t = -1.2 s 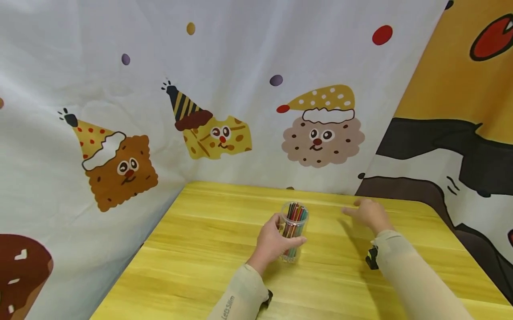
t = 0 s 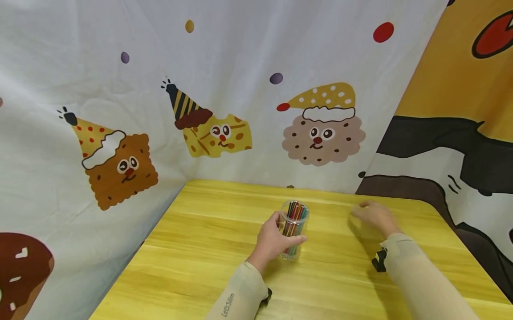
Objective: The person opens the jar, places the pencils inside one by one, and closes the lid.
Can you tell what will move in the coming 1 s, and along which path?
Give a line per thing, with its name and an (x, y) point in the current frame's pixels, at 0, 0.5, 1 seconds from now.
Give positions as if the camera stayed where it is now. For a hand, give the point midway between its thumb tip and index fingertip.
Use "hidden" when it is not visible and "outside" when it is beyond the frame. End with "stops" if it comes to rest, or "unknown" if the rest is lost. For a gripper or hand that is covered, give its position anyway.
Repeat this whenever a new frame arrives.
clear plastic jar lid: (361, 212) (294, 202) hidden
right hand: (354, 207) (288, 202) unknown

